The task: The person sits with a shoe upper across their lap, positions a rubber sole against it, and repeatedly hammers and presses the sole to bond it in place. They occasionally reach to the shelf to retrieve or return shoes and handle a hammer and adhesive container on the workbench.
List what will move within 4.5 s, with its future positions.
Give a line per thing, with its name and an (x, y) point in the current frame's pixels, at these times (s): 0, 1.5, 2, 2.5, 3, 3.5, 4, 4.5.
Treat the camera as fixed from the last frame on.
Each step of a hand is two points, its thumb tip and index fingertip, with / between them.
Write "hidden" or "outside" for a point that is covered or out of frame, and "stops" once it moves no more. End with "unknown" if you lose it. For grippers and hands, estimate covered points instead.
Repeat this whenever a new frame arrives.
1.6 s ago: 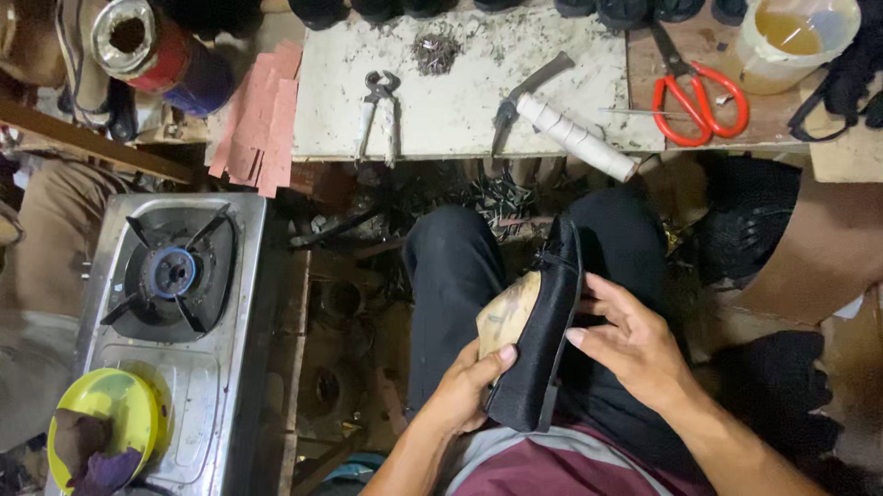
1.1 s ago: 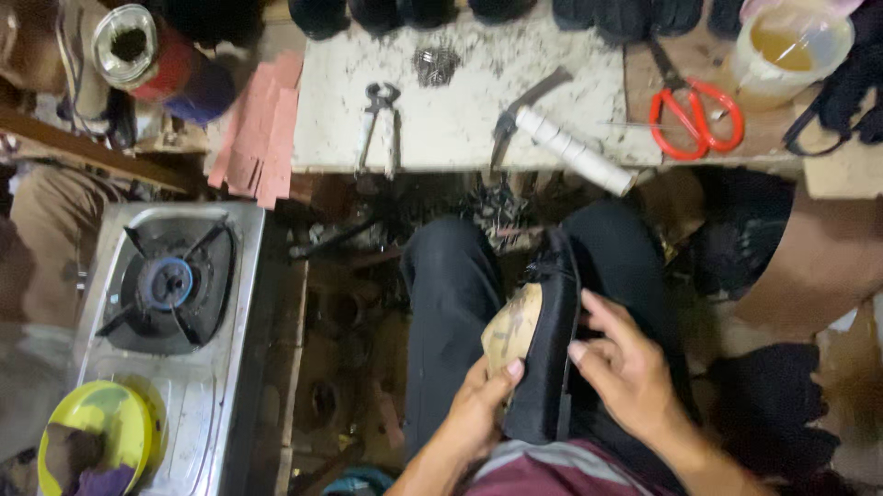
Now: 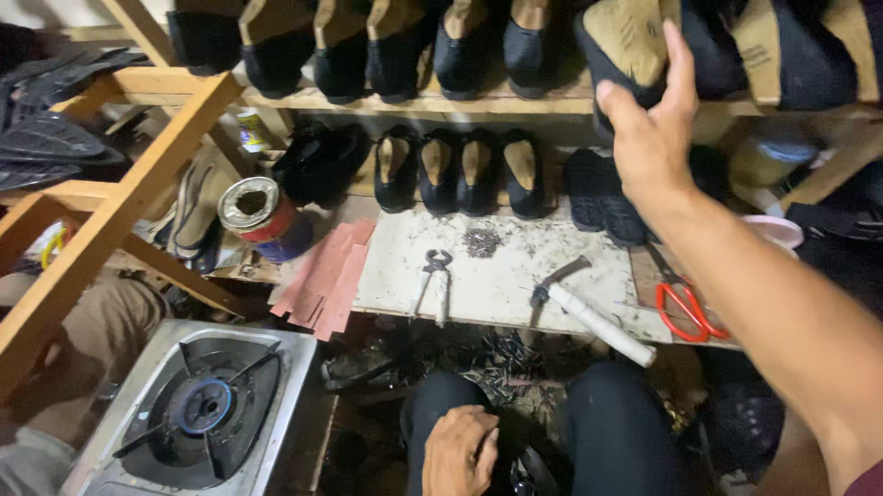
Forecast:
black shoe upper on a wooden last: (709, 48) hidden (612, 434) outside outside outside outside outside
black rubber sole: (620, 204) (620, 204) (620, 204) (620, 204) (618, 191) (646, 348) (649, 469) outside
left hand: (494, 434)/(494, 422) (503, 425)/(502, 415) (532, 476)/(512, 414) (535, 474)/(525, 442) (547, 480)/(533, 451) (522, 467)/(521, 448) (541, 477)/(529, 450) (502, 477)/(536, 451)

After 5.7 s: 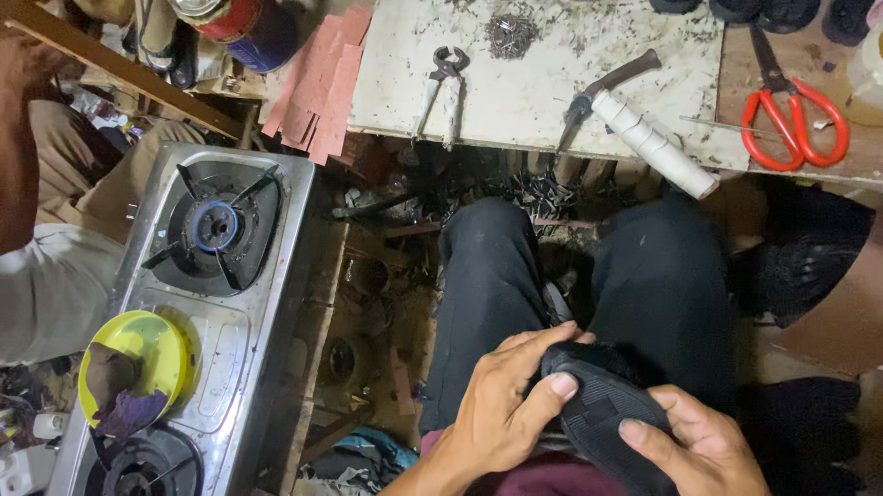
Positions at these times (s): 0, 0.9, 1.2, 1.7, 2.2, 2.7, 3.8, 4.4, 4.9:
black shoe upper on a wooden last: (596, 366) (562, 402) (558, 403) (554, 417) (564, 420) (571, 414) (614, 284) (614, 284) (612, 332)
black rubber sole: (618, 424) (553, 447) (546, 448) (543, 454) (555, 452) (564, 448) (604, 338) (606, 332) (612, 380)
left hand: (566, 378)/(573, 331) (499, 417)/(501, 393) (515, 427)/(517, 399) (487, 437)/(484, 403) (516, 441)/(510, 413) (530, 427)/(522, 409) (601, 307)/(589, 281) (602, 300)/(604, 244) (622, 349)/(612, 310)
right hand: (629, 428)/(623, 410) (573, 477)/(574, 463) (555, 457)/(565, 445) (587, 473)/(590, 461) (586, 449)/(603, 449) (590, 451)/(604, 433) (614, 347)/(631, 319) (617, 334)/(630, 311) (613, 381)/(630, 357)

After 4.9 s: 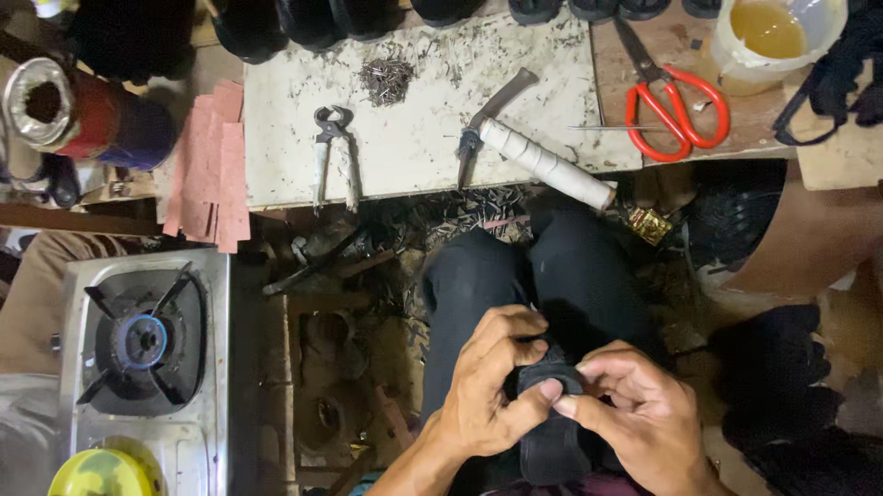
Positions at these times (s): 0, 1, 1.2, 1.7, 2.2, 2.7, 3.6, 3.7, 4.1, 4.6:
black shoe upper on a wooden last: (552, 361) (531, 423) (515, 432) (484, 461) (481, 466) (492, 471) (502, 442) (501, 440) (510, 453) (559, 437)
black rubber sole: (553, 424) (540, 464) (517, 466) outside outside outside (500, 482) (499, 478) (513, 490) (558, 474)
left hand: (558, 388)/(540, 351) (546, 475)/(530, 438) (523, 476)/(514, 435) outside/(457, 463) outside/(446, 476) outside/(458, 492) outside/(453, 465) (477, 495)/(452, 462) outside/(466, 469) (552, 488)/(546, 401)
right hand: (569, 402)/(579, 374) (555, 448)/(567, 423) (535, 464)/(538, 435) outside/(499, 491) outside/(508, 482) outside (539, 473)/(562, 465) (538, 466)/(559, 458) (548, 465)/(561, 437) (571, 475)/(578, 461)

